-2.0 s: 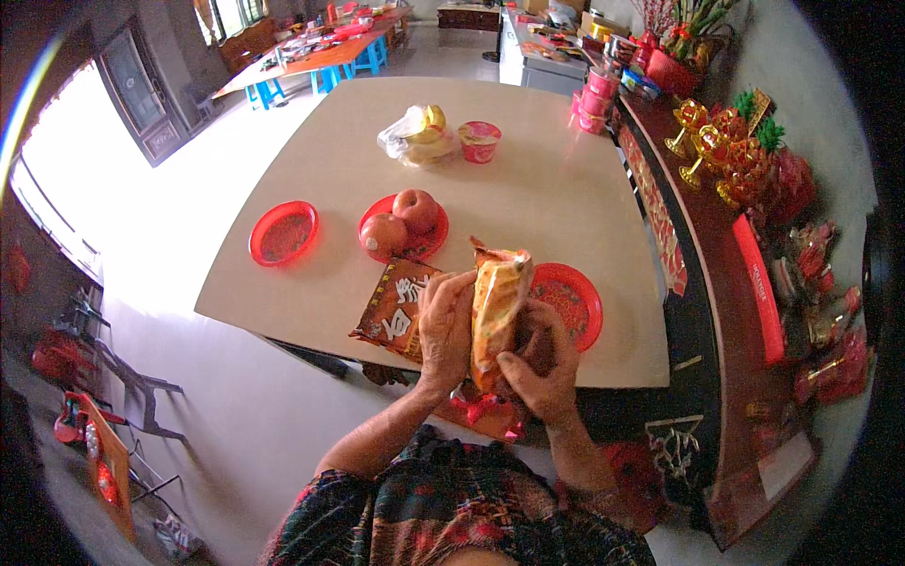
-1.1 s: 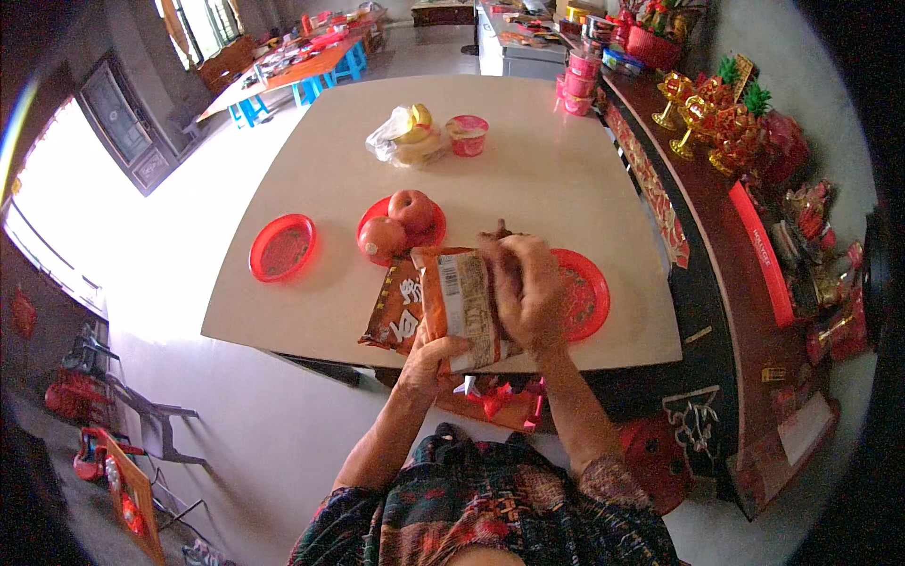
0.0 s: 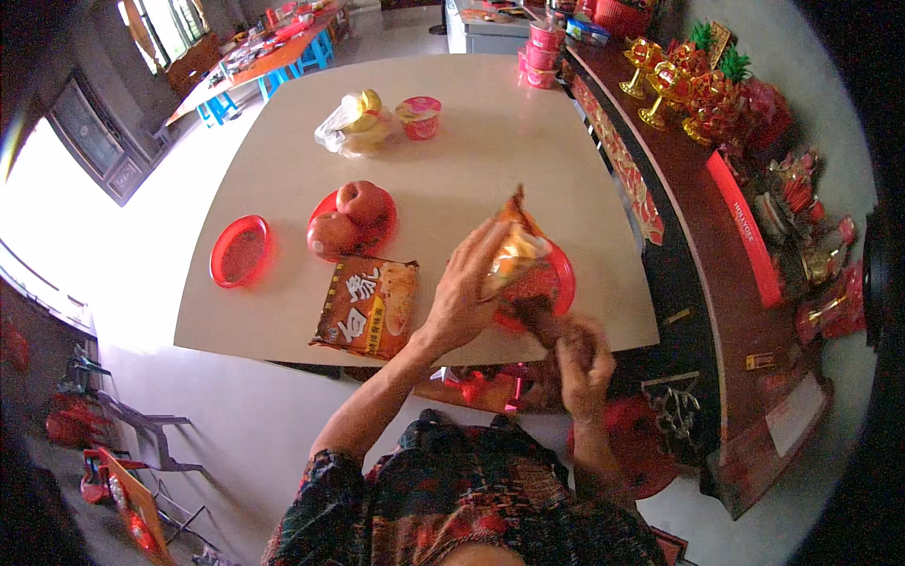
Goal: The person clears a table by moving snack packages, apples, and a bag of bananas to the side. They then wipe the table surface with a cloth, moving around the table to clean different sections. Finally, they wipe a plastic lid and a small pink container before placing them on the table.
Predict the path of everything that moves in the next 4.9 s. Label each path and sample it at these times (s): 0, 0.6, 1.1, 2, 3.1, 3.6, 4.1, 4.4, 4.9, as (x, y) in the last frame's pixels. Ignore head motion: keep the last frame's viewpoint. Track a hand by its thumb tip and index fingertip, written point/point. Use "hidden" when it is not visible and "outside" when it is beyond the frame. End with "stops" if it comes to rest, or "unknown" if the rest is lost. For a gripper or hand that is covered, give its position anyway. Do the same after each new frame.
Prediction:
orange-brown instant noodle packet: (515, 249) (528, 270) (581, 258) stops
orange-brown instant noodle packet: (366, 306) (366, 306) (374, 307) (378, 300) (463, 302) (467, 313) (468, 306) (471, 317) (464, 316)
dark brown cloth: (552, 327) (561, 353) (478, 314) (474, 302) (447, 290) (494, 250) (494, 335) (511, 341) (473, 288)
left hand: (507, 282)/(499, 226) (547, 301)/(550, 247) (355, 311)/(327, 294) (362, 307)/(340, 290) (466, 329)/(438, 279) (464, 327)/(451, 289) (414, 290)/(454, 289) (456, 311)/(456, 298) (447, 301)/(458, 294)
right hand: (561, 343)/(565, 324) (563, 348)/(565, 334) (485, 336)/(493, 309) (490, 281)/(498, 265) (442, 296)/(443, 270) (501, 259)/(508, 239) (447, 371)/(436, 354) (523, 326)/(520, 309) (471, 317)/(471, 290)

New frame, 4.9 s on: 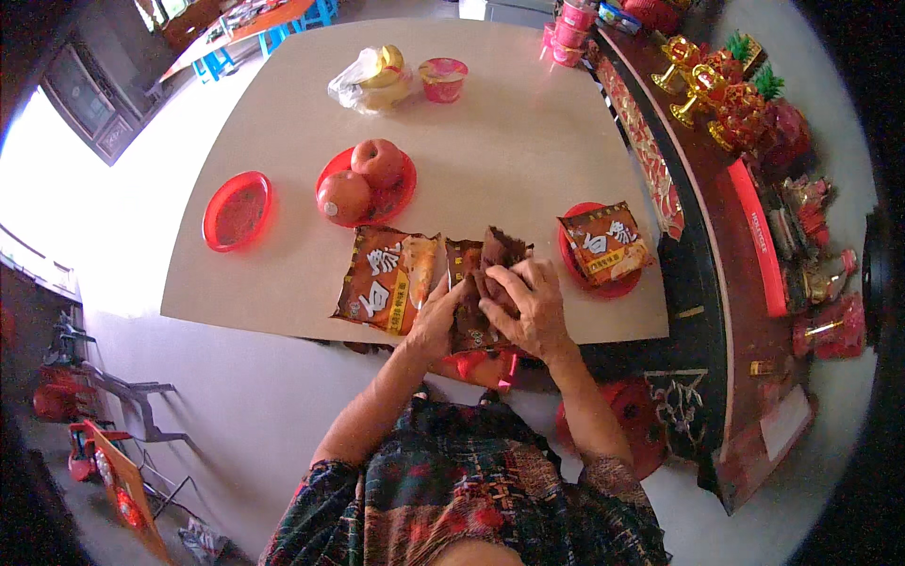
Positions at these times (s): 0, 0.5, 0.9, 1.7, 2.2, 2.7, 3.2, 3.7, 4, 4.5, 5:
orange-brown instant noodle packet: (481, 291) (489, 290) (490, 291) (487, 299) (493, 285) (492, 290) (520, 265) (500, 297) (491, 295) (489, 291) (444, 249)
dark brown cloth: (498, 265) (489, 241) (488, 235) (461, 231) (474, 324) (544, 290) (558, 295) (529, 220) (489, 246) (528, 192) (466, 284)
left hand: (466, 276)/(475, 268) (474, 272)/(477, 262) (457, 264)/(471, 258) (452, 260)/(478, 262) (479, 274)/(481, 273) (477, 279)/(473, 258) (526, 315)/(479, 245) (491, 288)/(489, 265) (492, 290)/(490, 257) (488, 295)/(480, 245) (424, 259)/(429, 233)
right hand: (493, 295)/(496, 267) (494, 255)/(492, 236) (500, 240)/(498, 223) (478, 252)/(464, 232) (493, 346)/(483, 323) (535, 292)/(537, 270) (540, 310)/(566, 280) (525, 250)/(529, 218) (498, 300)/(480, 267) (523, 226)/(527, 190) (466, 325)/(458, 300)

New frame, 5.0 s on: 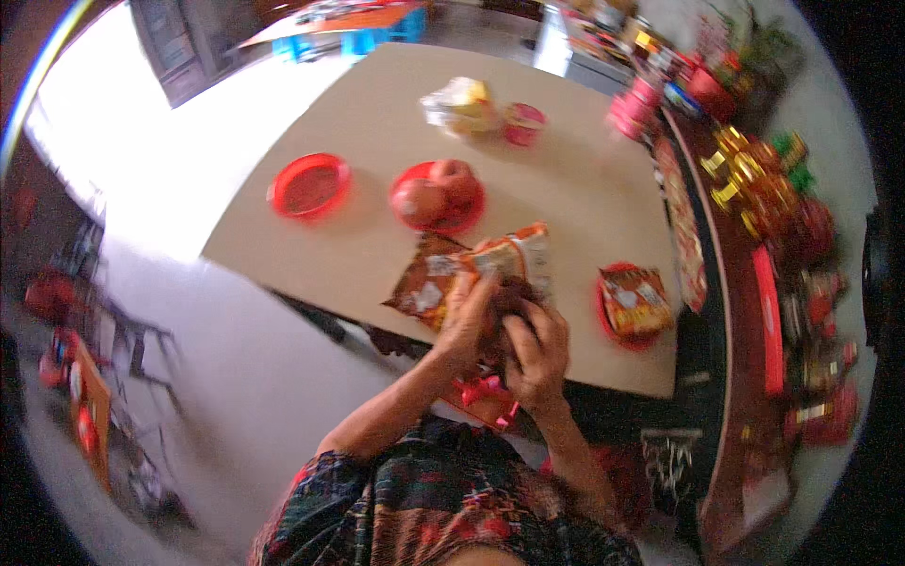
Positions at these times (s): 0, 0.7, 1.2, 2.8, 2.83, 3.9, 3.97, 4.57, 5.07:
orange-brown instant noodle packet: (509, 269) (524, 268) (524, 294) (629, 306) (633, 304) (654, 296) stops
orange-brown instant noodle packet: (427, 280) (427, 280) (427, 280) (427, 280) (427, 280) (427, 280) (427, 280) (506, 292) (497, 305)
dark brown cloth: (509, 311) (526, 307) (558, 258) (519, 325) (519, 325) (519, 325) (519, 325) (484, 309) (479, 281)
left hand: (490, 272)/(497, 253) (491, 253)/(511, 257) (510, 259)/(529, 257) (589, 316)/(590, 283) (595, 312)/(593, 282) (438, 250)/(416, 224) (423, 259)/(398, 238) (475, 290)/(469, 270) (488, 336)/(463, 258)
right hand: (509, 341)/(512, 314) (522, 341)/(519, 319) (548, 274)/(554, 249) (665, 341)/(676, 323) (671, 336)/(680, 320) (547, 338)/(564, 303) (532, 340)/(546, 301) (503, 310)/(517, 288) (477, 284)/(487, 263)

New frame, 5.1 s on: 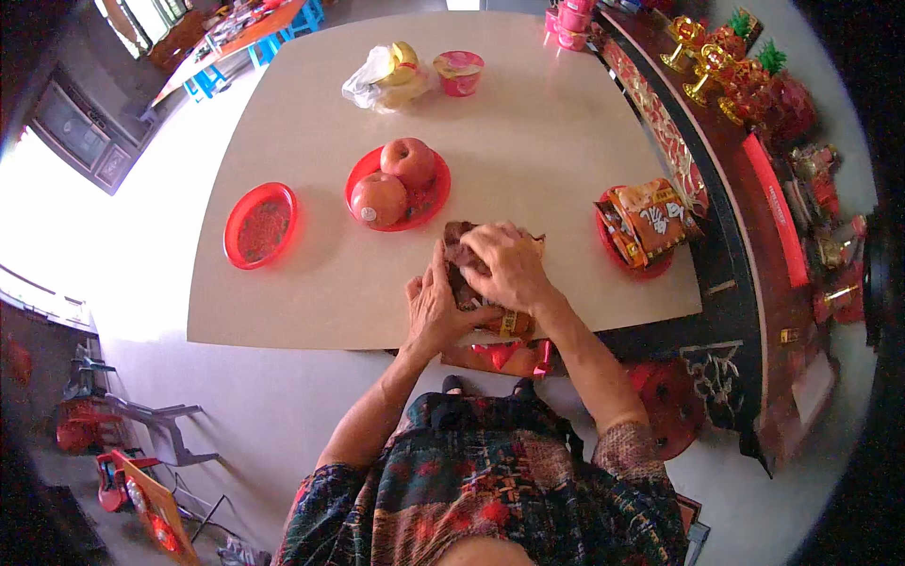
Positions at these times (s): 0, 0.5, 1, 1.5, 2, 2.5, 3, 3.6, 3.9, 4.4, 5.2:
orange-brown instant noodle packet: (495, 283) (494, 275) (498, 279) (501, 271) (502, 278) (487, 294) (481, 297) (484, 295) (475, 294) (481, 289) (507, 278)
dark brown cloth: (465, 255) (511, 266) (501, 218) (528, 222) (489, 297) (537, 269) (523, 249) (545, 227) (457, 246) (514, 231) (587, 260)
left hand: (496, 314)/(441, 243) (500, 310)/(465, 247) (500, 322)/(464, 249) (509, 317)/(456, 249) (494, 259)/(469, 215) (478, 255)/(475, 253) (453, 257)/(457, 258) (458, 258)/(460, 257) (432, 239)/(460, 254) (432, 240)/(459, 249) (503, 320)/(520, 303)
right hand: (466, 267)/(468, 242) (509, 283)/(520, 259) (492, 242)/(507, 226) (521, 252)/(531, 233) (527, 328)/(513, 305) (542, 304)/(550, 269) (529, 276)/(543, 248) (540, 253)/(557, 232) (466, 285)/(464, 257) (514, 268)/(517, 245) (593, 287)/(604, 267)

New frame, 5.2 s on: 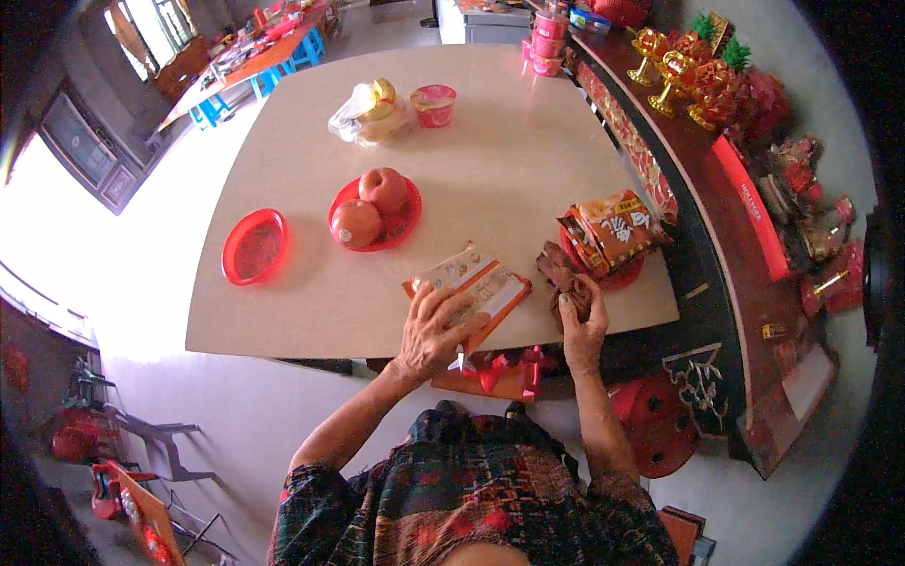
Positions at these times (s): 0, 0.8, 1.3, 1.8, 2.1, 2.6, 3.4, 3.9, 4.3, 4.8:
orange-brown instant noodle packet: (470, 290) (473, 302) (470, 308) (478, 301) (472, 269) (471, 264) (475, 283) (480, 299) (481, 293) (467, 287)
dark brown cloth: (563, 277) (430, 296) (487, 246) (499, 290) (489, 252) (498, 310) (474, 282) (458, 233) (484, 216) (532, 292)
left hand: (470, 332)/(485, 314) (465, 361)/(480, 339) (472, 356)/(488, 336) (472, 363)/(481, 341) (451, 270)/(458, 239) (468, 259)/(458, 225) (467, 281)/(432, 254) (475, 293)/(439, 261) (478, 290)/(438, 263) (466, 285)/(450, 267)
right hand: (560, 299)/(571, 279) (440, 314)/(431, 303) (487, 267)/(492, 248) (506, 331)/(495, 307) (510, 281)/(493, 267) (515, 347)/(499, 336) (493, 330)/(477, 308) (471, 259)/(457, 248) (482, 237)/(480, 218) (535, 331)/(532, 304)

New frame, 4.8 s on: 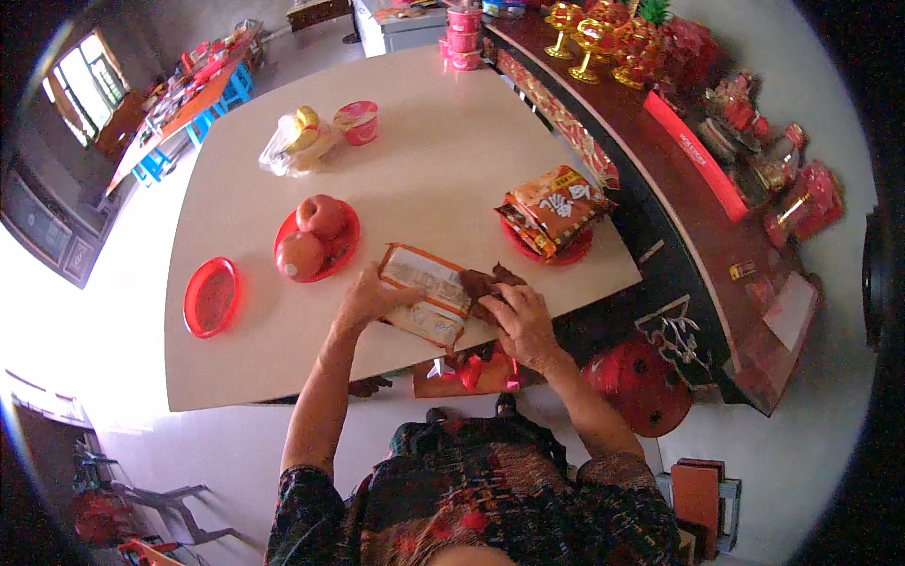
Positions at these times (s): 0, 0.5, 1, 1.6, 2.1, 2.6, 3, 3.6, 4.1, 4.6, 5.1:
orange-brown instant noodle packet: (426, 294) (456, 221) (555, 206) (550, 205) (581, 201) (587, 197) stops
dark brown cloth: (488, 287) (539, 289) (534, 292) (535, 294) (540, 296) (519, 281) (517, 281) (510, 283) (518, 285) (495, 261) (502, 262)
red plate with two apples: (317, 238) (317, 238) (317, 238) (317, 238) (317, 238) (322, 238) (365, 209) (505, 157) (542, 143) stops
red plastic plate: (549, 236) (549, 236) (549, 236) (552, 248) (578, 240) stops
plastic bag of bananas: (297, 143) (297, 143) (297, 143) (297, 143) (297, 143) (297, 143) (297, 143) (297, 143) (297, 143) (297, 143) (317, 137)
left hand: (421, 293)/(404, 278) (448, 234)/(439, 199) (547, 215)/(563, 194) (506, 240)/(504, 230) (542, 241)/(530, 225) (340, 263)/(323, 270) (363, 214)/(350, 212) (496, 174)/(487, 160) (544, 167)/(535, 149) (320, 176)/(275, 164) (343, 165)/(311, 128)
right hand: (499, 325)/(489, 299) (542, 321)/(537, 300) (533, 326)/(530, 303) (531, 334)/(528, 303) (534, 331)/(527, 304) (521, 315)/(514, 288) (514, 315)/(511, 287) (508, 321)/(504, 292) (513, 321)/(508, 295) (488, 300)/(488, 267) (495, 296)/(493, 268)

